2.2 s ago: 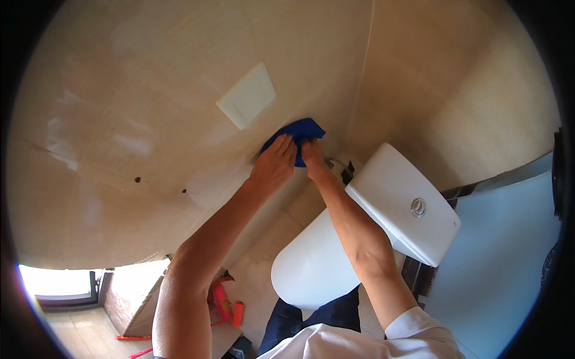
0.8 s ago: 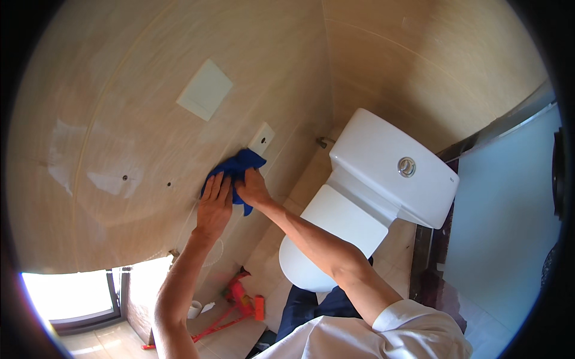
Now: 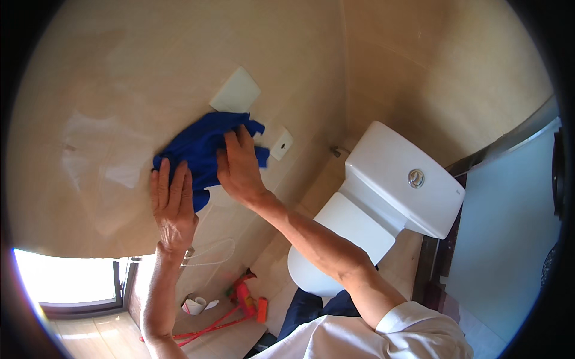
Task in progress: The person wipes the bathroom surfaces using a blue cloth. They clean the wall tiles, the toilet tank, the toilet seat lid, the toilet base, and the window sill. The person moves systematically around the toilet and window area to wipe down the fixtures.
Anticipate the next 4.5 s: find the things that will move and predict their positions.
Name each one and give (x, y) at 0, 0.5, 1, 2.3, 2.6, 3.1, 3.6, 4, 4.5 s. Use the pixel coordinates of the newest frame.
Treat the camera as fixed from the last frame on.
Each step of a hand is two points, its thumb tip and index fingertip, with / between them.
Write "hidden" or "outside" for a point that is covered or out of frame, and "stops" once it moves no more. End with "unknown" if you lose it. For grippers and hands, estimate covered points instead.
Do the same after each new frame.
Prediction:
blue cloth: (205, 150) (237, 122) (209, 175) (216, 227) (205, 249) (221, 231) (259, 186) (224, 245) (219, 258)
left hand: (182, 197)/(187, 173) (208, 147)/(214, 126) (198, 211)/(199, 196) (210, 251)/(203, 242) (207, 275)/(195, 265) (217, 262)/(207, 250) (248, 218)/(235, 209) (214, 266)/(204, 260) (220, 271)/(214, 269)
right hand: (226, 154)/(223, 134) (260, 101)/(260, 78) (228, 173)/(211, 143) (233, 207)/(232, 199) (211, 227)/(206, 230) (229, 198)/(215, 203) (275, 158)/(270, 157) (233, 221)/(227, 220) (216, 233)/(216, 236)

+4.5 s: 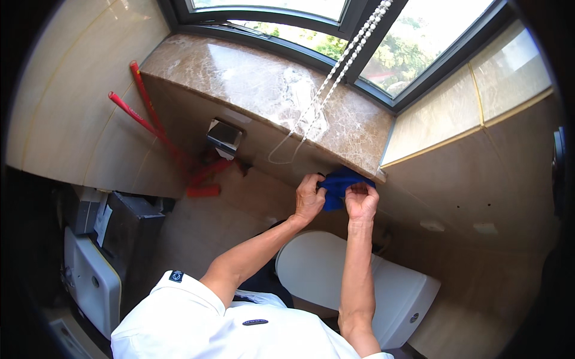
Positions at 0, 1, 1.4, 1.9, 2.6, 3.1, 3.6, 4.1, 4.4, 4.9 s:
blue cloth: (340, 187) (293, 155) (327, 171) (324, 173) (314, 167) (324, 169) (249, 138) (247, 152) (235, 148) (241, 147)
left hand: (321, 188)/(322, 180) (267, 148)/(262, 145) (307, 156)/(304, 152) (310, 157)/(311, 156) (301, 153)/(295, 146) (309, 154)/(312, 154) (233, 137)/(233, 136) (234, 160)/(234, 162) (223, 154)/(222, 155) (233, 155)/(233, 154)
right hand: (367, 181)/(365, 183) (329, 156)/(329, 157) (356, 182)/(353, 179) (352, 171)/(349, 161) (341, 173)/(334, 163) (352, 176)/(348, 165) (265, 143)/(266, 140) (248, 153)/(261, 144) (228, 142)/(240, 136) (236, 139)/(244, 134)

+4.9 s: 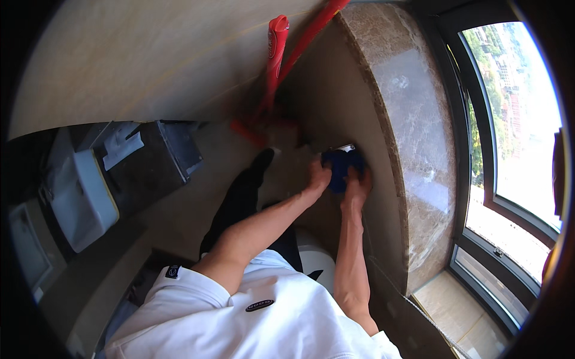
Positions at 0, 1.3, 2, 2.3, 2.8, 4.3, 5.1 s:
blue cloth: (341, 168) (340, 171) (345, 173) (348, 175) (350, 173) (328, 185) (310, 191)
left hand: (325, 163)/(324, 158) (327, 170)/(329, 165) (332, 176)/(332, 166) (335, 177)/(335, 168) (338, 174)/(338, 164) (316, 180)/(317, 175) (308, 180)/(312, 177)
right hand: (349, 167)/(355, 163) (343, 174)/(350, 170) (353, 180)/(356, 177) (358, 180)/(361, 176) (361, 177)/(363, 175) (336, 191)/(340, 187) (315, 199)/(319, 194)

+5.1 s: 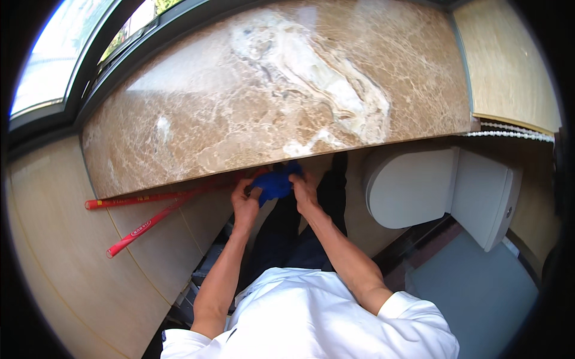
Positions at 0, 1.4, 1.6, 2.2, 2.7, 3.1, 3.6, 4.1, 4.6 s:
blue cloth: (276, 183) (246, 185) (244, 184) (246, 186) (243, 195) (244, 182) (256, 149) (245, 148) (261, 142)
left hand: (258, 187)/(257, 181) (234, 189)/(229, 176) (230, 189)/(226, 177) (225, 194)/(226, 184) (217, 204)/(218, 190) (228, 185)/(228, 177) (227, 170)/(225, 161) (216, 165)/(217, 152) (224, 157)/(221, 143)
right hand: (290, 176)/(289, 167) (257, 172)/(260, 158) (255, 176)/(256, 160) (254, 184)/(254, 176) (249, 198)/(247, 190) (257, 170)/(259, 164) (249, 146)/(252, 135) (240, 151)/(242, 139) (278, 134)/(285, 130)

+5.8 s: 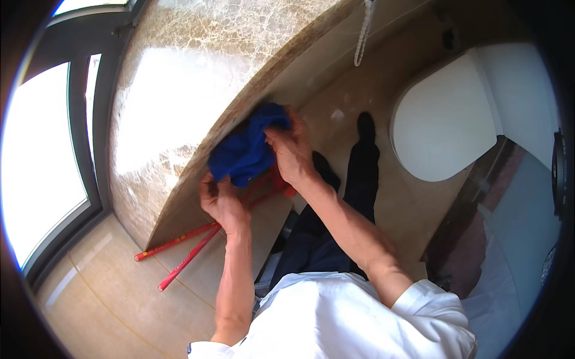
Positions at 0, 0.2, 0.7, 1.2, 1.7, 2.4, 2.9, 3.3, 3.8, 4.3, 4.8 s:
blue cloth: (245, 147) (261, 122) (296, 89) (330, 59) (232, 160) (212, 185) (163, 157) (198, 79) (242, 13) (155, 148) (145, 170)
left hand: (224, 173)/(216, 167) (218, 155)/(206, 145) (249, 118)/(243, 101) (271, 97)/(268, 80) (202, 179)/(195, 163) (194, 208)/(194, 206) (154, 196)/(139, 195) (185, 129)/(156, 106) (231, 47)/(181, 24) (156, 176)/(129, 170) (145, 194)/(124, 191)
right hand: (263, 128)/(268, 111) (264, 105)/(272, 86) (327, 43)/(334, 35) (385, 10)/(401, 7) (226, 141)/(245, 127) (249, 130)/(253, 118) (174, 141)/(159, 118) (203, 41)/(186, 4) outside (158, 132)/(131, 107) (131, 161)/(111, 146)

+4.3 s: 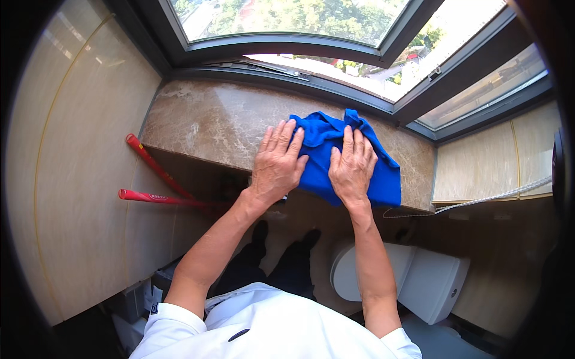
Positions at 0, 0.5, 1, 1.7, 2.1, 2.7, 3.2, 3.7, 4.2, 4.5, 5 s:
blue cloth: (336, 157) (299, 143) (307, 147) (315, 149) (269, 123) (244, 112) (272, 139) (258, 138) (208, 117) (193, 113) (207, 121)
left hand: (303, 157)/(300, 129) (260, 140)/(252, 114) (267, 141)/(253, 118) (279, 158)/(269, 134) (233, 130)/(222, 108) (213, 115)/(203, 98) (242, 148)/(222, 132) (224, 147)/(203, 135) (182, 133)/(162, 127) (172, 130)/(154, 126) (192, 148)/(169, 144)
right hand: (335, 150)/(351, 128) (283, 117)/(293, 92) (288, 138)/(293, 116) (290, 145)/(292, 119) (248, 111)/(245, 90) (225, 97)/(222, 87) (252, 143)/(245, 124) (247, 134)/(242, 111) (191, 108)/(188, 94) (172, 105)/(170, 93) (189, 131)/(183, 116)

